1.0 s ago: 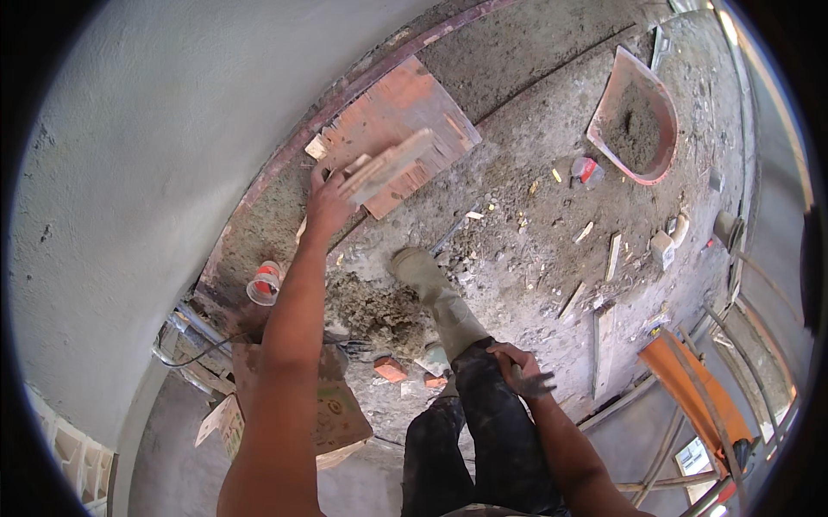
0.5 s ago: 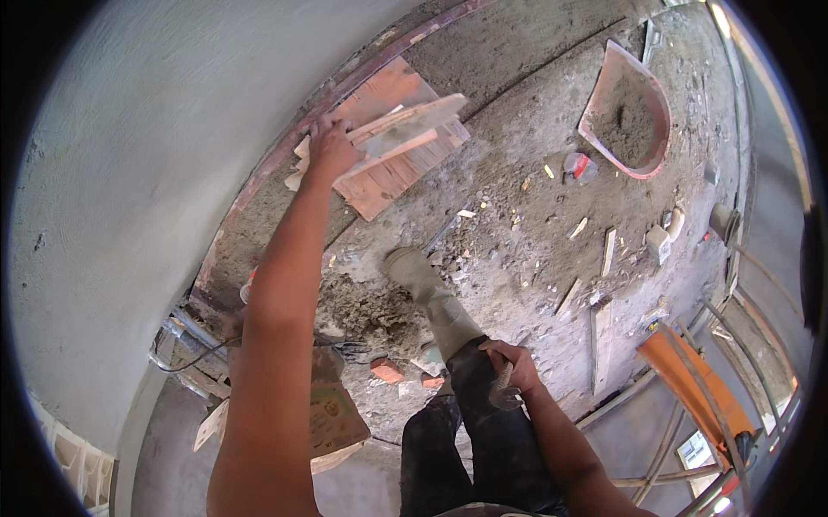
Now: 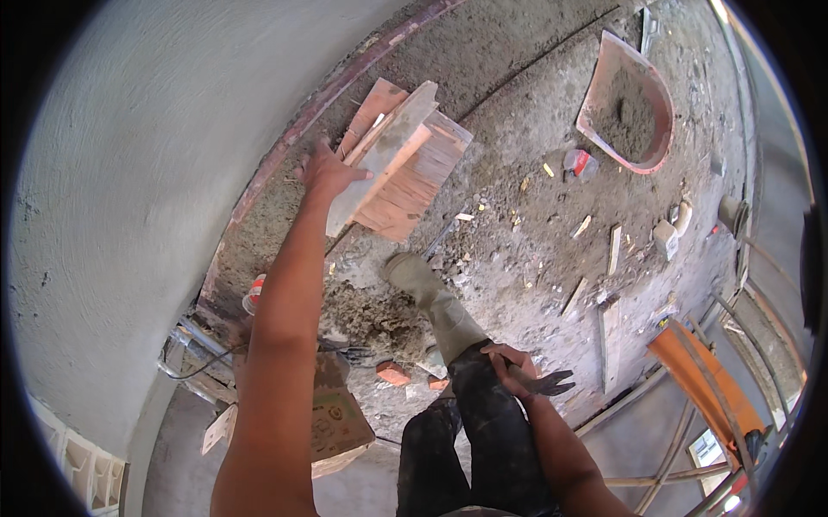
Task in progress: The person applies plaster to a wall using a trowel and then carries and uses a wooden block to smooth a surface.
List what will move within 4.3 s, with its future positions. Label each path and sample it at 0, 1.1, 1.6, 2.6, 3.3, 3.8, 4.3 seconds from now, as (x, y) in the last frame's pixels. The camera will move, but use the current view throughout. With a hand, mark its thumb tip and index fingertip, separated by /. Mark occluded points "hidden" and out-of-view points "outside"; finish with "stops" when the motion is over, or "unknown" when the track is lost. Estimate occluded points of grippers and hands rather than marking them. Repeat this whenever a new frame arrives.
bundle of wooden boards and strips: (388, 158) (399, 202) (381, 422) (737, 272) (771, 196) (775, 195) (793, 211)
metal crowbar: (533, 381) (514, 385) (561, 411) (631, 394) (676, 382) (715, 345) (768, 300)
left hand: (365, 174)/(328, 144) (378, 230)/(350, 184) (384, 442)/(336, 416) (719, 325)/(726, 300) (773, 207)/(766, 189) (778, 206)/(776, 182) (794, 231)/(792, 219)
right hand: (495, 356)/(488, 353) (507, 367)/(503, 361) (559, 413)/(552, 410) (647, 379)/(635, 375) (685, 366)/(677, 367) (722, 329)/(716, 325) (773, 293)/(767, 295)

